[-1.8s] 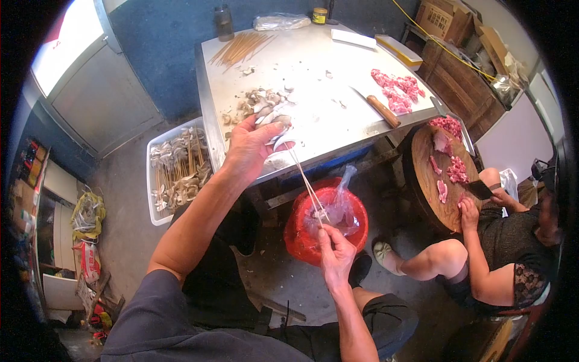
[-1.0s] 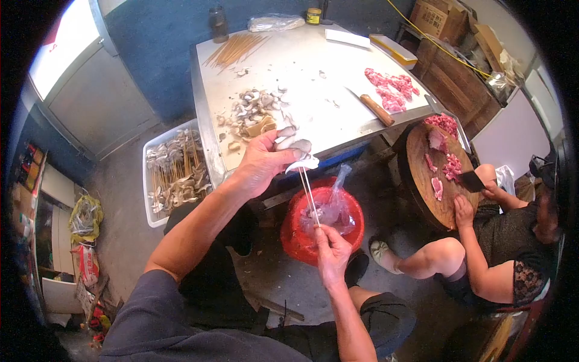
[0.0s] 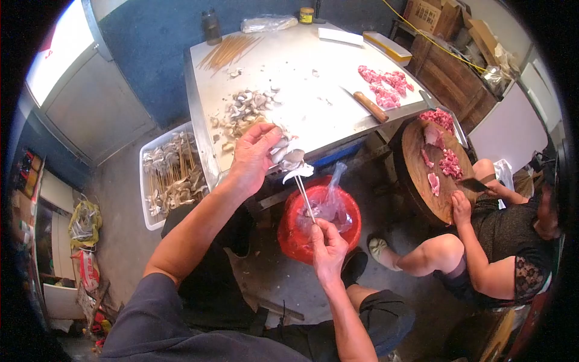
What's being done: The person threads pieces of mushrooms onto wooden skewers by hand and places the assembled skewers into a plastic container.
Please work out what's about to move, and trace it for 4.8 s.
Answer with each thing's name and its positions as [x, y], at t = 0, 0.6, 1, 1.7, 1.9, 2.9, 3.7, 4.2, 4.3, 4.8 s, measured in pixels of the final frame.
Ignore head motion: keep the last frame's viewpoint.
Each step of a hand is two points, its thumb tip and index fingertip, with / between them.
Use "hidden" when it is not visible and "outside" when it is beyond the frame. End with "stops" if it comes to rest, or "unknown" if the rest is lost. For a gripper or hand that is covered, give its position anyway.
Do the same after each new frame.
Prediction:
wooden skewer loaded with mushrooms: [297, 174] [309, 190] [311, 196] [316, 203] [317, 206] [324, 209] [155, 170] hidden hidden hidden
bare wooden skewer: [307, 197] [315, 214] [315, 220] hidden hidden hidden hidden hidden hidden hidden
left hand: [274, 131]/[275, 128] [293, 156]/[294, 157] [301, 168]/[301, 166] [308, 173]/[309, 171] [307, 178]/[309, 177] [319, 197]/[326, 178] [156, 155]/[155, 150] [164, 198]/[172, 195] [168, 192]/[175, 187] [186, 190]/[179, 184]
right hand: [315, 227]/[313, 222] [321, 228]/[320, 222] [316, 230]/[313, 225] [315, 226]/[314, 223] [313, 227]/[311, 228] [316, 226]/[312, 228] [281, 237]/[279, 238] [275, 239]/[274, 240] [277, 241]/[275, 242] [277, 243]/[276, 244]

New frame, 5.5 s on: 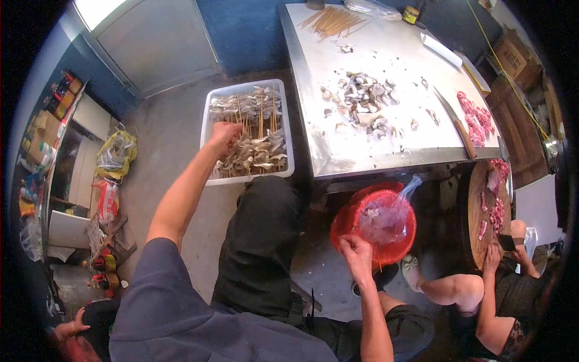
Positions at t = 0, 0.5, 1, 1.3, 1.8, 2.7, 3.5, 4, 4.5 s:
wooden skewer: hidden hidden hidden hidden hidden hidden [353, 21] [404, 94] [442, 205]
left hand: [242, 124]/[239, 129] [244, 123]/[243, 126] [264, 162]/[266, 141] [264, 159]/[268, 141] [273, 147]/[278, 126] [328, 30]/[321, 27] [349, 34]/[345, 34] [400, 169]/[398, 170] [382, 239]/[380, 238]
right hand: [343, 241]/[340, 239] [338, 243]/[336, 242] [340, 243]/[338, 242] [342, 243]/[340, 240] [340, 238]/[339, 235] [338, 250]/[338, 249] [340, 255]/[343, 251] [396, 235]/[390, 223] [425, 232]/[419, 225]

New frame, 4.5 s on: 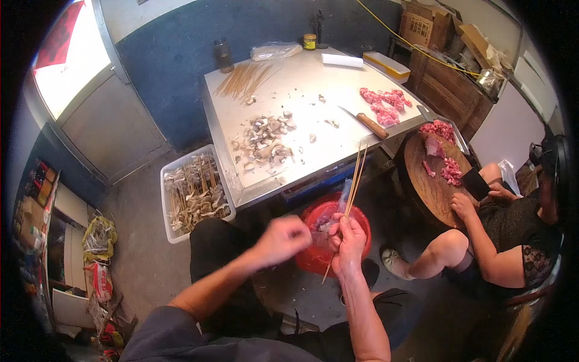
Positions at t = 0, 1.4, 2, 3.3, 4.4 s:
bare wooden skewer: [347, 210] [325, 218] [329, 218] [332, 220] [339, 222]
wooden skewer: [351, 188] [301, 191] [307, 195] [310, 193] [319, 197]
long white mushroom piece: hidden [287, 151] [294, 165] [301, 180] [314, 191]
left hand: [307, 238]/[306, 238] [280, 145]/[280, 145] [295, 163]/[292, 163] [292, 151]/[296, 145] [313, 185]/[314, 185]
right hand: [345, 217]/[337, 214] [315, 229]/[312, 227] [319, 229]/[317, 226] [322, 231]/[319, 228] [328, 230]/[325, 226]

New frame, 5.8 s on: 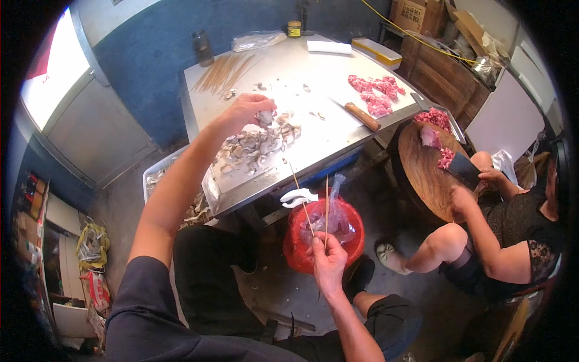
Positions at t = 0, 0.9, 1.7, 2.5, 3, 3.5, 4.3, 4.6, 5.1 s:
wooden skewer: [302, 199] hidden [300, 199] [294, 203] [292, 201] [292, 202] [299, 206] [280, 202] [249, 193]
long white mushroom piece: [299, 196] hidden [297, 198] [290, 200] [291, 200] [290, 200] [279, 183] [249, 164] [236, 164]
small grey mushroom piece: [264, 117] [250, 115] [244, 113] [270, 164] [271, 156] [274, 162] [280, 173] [248, 155] [229, 153]
left hand: [273, 105]/[276, 109] [253, 118]/[256, 109] [246, 112]/[251, 108] [266, 156]/[272, 152] [264, 151]/[271, 153] [266, 154]/[274, 156] [276, 168]/[284, 166] [236, 147]/[247, 144] [212, 150]/[222, 146]

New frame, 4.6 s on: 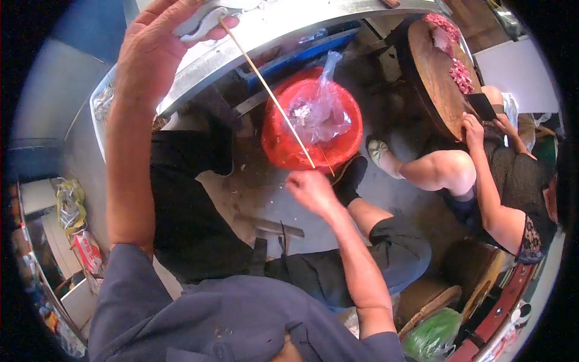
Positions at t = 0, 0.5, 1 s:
wooden skewer: [260, 78] [210, 72] [197, 72]
long white mushroom piece: [206, 24] [188, 35] [181, 46]
small grey mushroom piece: [204, 11] [175, 22] [167, 31]
left hand: [182, 1]/outside [145, 21]/[165, 16] [152, 18]/[161, 21]
right hand: [289, 183]/[290, 182] [276, 181]/[280, 164] [277, 181]/[277, 167]

